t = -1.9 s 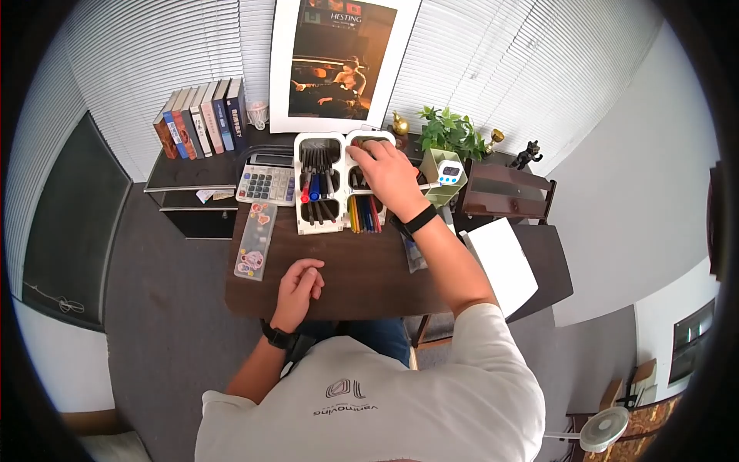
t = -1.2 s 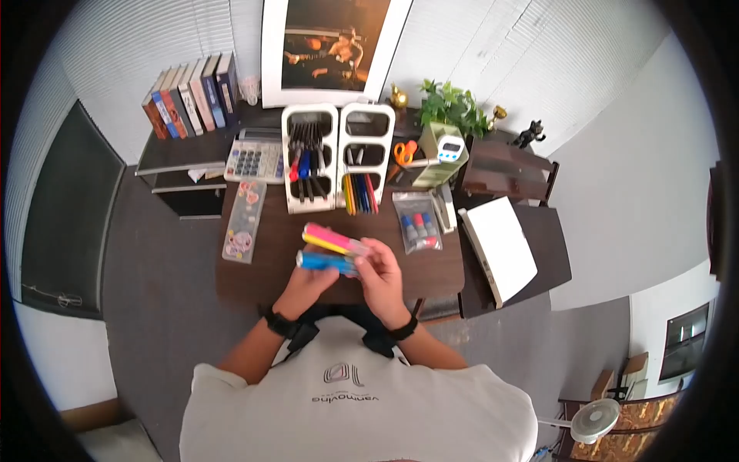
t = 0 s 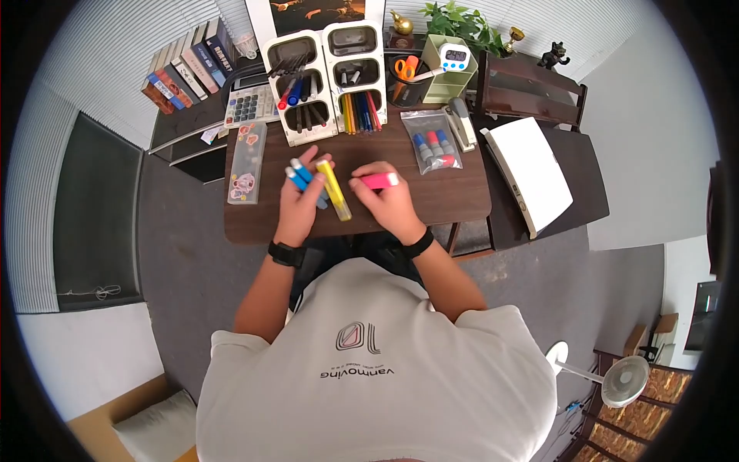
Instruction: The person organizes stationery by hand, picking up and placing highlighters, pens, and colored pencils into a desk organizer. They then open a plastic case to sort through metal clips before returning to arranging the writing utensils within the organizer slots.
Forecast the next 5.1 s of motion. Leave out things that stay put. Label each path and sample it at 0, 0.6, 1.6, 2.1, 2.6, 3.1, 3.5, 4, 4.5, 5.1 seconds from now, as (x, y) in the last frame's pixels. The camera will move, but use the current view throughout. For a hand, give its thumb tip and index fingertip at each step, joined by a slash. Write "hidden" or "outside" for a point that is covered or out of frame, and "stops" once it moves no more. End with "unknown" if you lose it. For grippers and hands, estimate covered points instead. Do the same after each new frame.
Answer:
bunch of colored highlighters: (329, 187) (334, 180) (355, 172) (347, 171) (345, 172) (330, 166) (326, 170) (331, 164) (342, 176) (340, 186)
left hand: (315, 172)/(312, 149) (332, 167)/(324, 146) (353, 172)/(362, 155) (349, 168)/(358, 154) (352, 168)/(356, 151) (329, 156)/(334, 143) (326, 159)/(331, 149) (331, 152)/(333, 142) (318, 145)/(318, 133) (326, 157)/(330, 150)
right hand: (356, 183)/(359, 177) (344, 203)/(351, 186) (358, 186)/(362, 168) (355, 191)/(361, 169) (365, 176)/(365, 149) (359, 186)/(361, 152) (360, 188)/(355, 164) (350, 193)/(357, 162) (350, 210)/(358, 166) (349, 221)/(344, 194)

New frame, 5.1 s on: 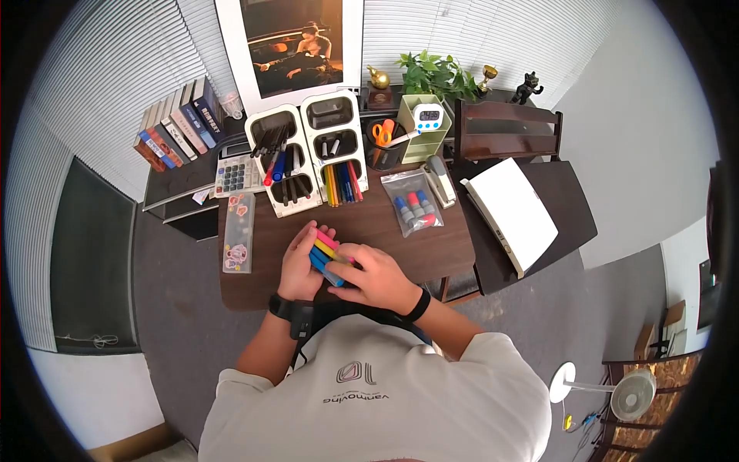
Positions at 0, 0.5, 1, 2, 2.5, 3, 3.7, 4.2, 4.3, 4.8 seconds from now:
bunch of colored highlighters: (327, 256) (329, 243) (324, 248) (318, 245) (334, 248) (342, 117) (329, 116) stops
translucent plastic case with stickers: (239, 232) (239, 232) (239, 232) (239, 232) (239, 232) (239, 232) (239, 232) (246, 254) (265, 270) (335, 247)
left hand: (312, 228)/(316, 220) (300, 226)/(317, 218) (294, 229)/(304, 219) (272, 228)/(299, 218) (309, 229)/(321, 218) (281, 241)/(292, 229) (293, 249)/(298, 238) (245, 288)/(229, 259) (253, 300)/(241, 269) (320, 275)/(317, 243)
right hand: (338, 289)/(331, 266) (338, 258)/(333, 242) (327, 277)/(320, 255) (331, 274)/(323, 250) (337, 276)/(332, 257) (340, 123)/(349, 107) (325, 163)/(324, 137) (340, 277)/(334, 268) (351, 279)/(346, 273) (369, 256)/(355, 250)

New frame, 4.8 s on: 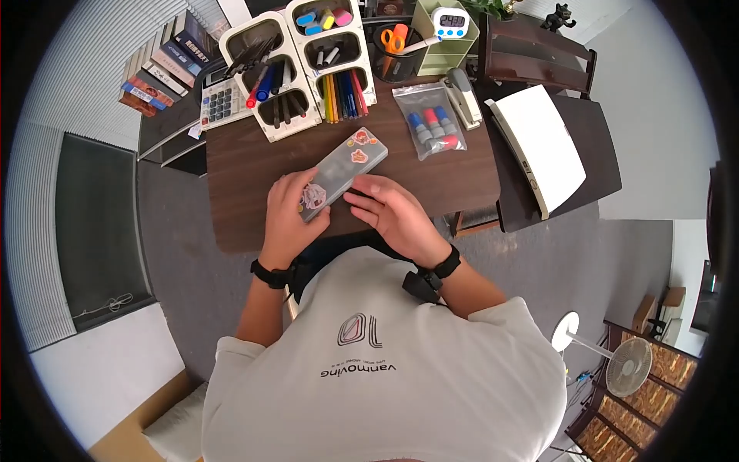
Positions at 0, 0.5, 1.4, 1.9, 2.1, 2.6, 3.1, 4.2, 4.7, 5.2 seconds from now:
translucent plastic case with stickers: (338, 172) (340, 173) (333, 185) (344, 181) (336, 182) (315, 187) (329, 168) (398, 149) (416, 155) (337, 176)
pile of small metal clips: hidden hidden hidden hidden hidden (374, 177) (387, 172) (426, 190) (444, 174) (444, 174)
left hand: (320, 207)/(315, 170) (322, 206)/(314, 169) (305, 221)/(310, 183) (323, 218)/(317, 180) (316, 212)/(304, 177) (281, 190)/(276, 165) (319, 149)/(320, 128) (399, 146)/(397, 125) (409, 159)/(406, 142) (293, 199)/(307, 174)
right hand: (378, 185)/(360, 177) (380, 189)/(363, 179) (383, 207)/(372, 207) (392, 194)/(366, 202) (398, 186)/(389, 173) (368, 195)/(375, 159) (361, 193)/(363, 164) (366, 196)/(372, 163) (366, 191)/(372, 161) (363, 193)/(365, 163)

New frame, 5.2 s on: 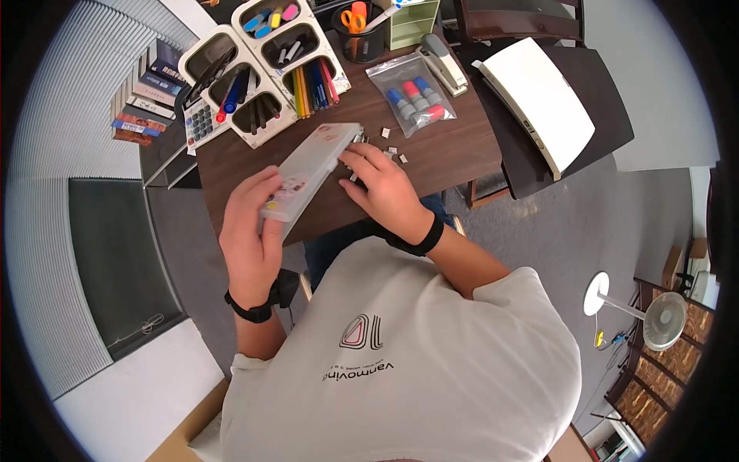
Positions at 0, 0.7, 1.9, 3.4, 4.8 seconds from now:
translucent plastic case with stickers: (308, 173) (356, 183) (250, 175) (273, 192) (279, 199)
pile of small metal clips: (379, 147) hidden (351, 155) (287, 162) (287, 162)
small metal clip: hidden hidden hidden (330, 168) (298, 162)
left hand: (266, 206)/(274, 179) (324, 223)/(326, 197) (207, 219)/(211, 207) (244, 220)/(241, 208) (251, 228)/(245, 212)
right hand: (348, 183)/(343, 153) (350, 186)/(352, 164) (346, 185)/(341, 163) (336, 172)/(330, 164) (323, 184)/(325, 178)

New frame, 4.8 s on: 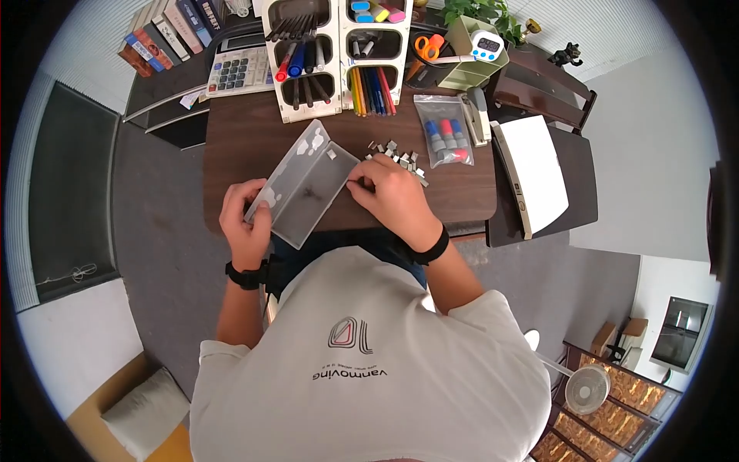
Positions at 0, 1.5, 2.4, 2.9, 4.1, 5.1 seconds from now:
small metal clip: (351, 181) (344, 163) stops
small metal clip: hidden (378, 165) (336, 177) stops
small metal clip: hidden hidden (370, 162) (334, 174) (320, 188) (320, 188)
right hand: (354, 184)/(357, 179) (375, 163)/(378, 160) (378, 165)/(380, 161) (342, 169)/(345, 166) (375, 176)/(377, 171) (340, 180)/(340, 175)

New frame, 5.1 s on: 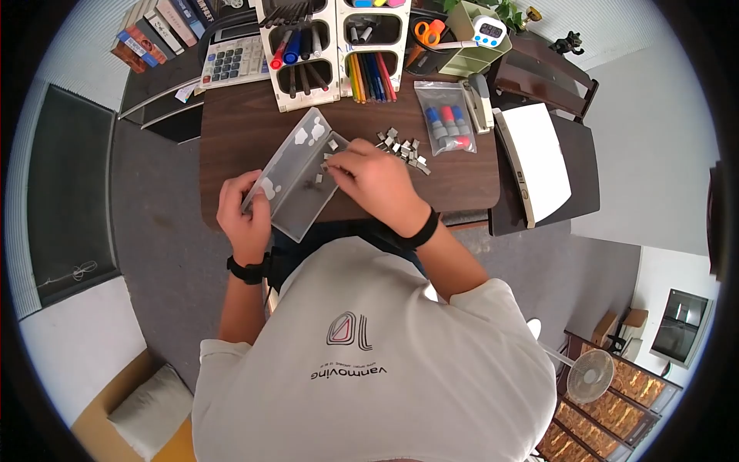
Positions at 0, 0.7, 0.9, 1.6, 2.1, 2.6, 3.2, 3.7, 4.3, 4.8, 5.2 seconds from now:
right hand: (339, 169)/(339, 164) (380, 161)/(381, 159) (376, 159)/(377, 155) (379, 162)/(380, 159) (357, 157)/(356, 155) (386, 156)/(390, 151) (342, 172)/(345, 170) (405, 169)/(409, 164) (376, 165)/(379, 161) (379, 168)/(382, 163) (346, 174)/(350, 171)

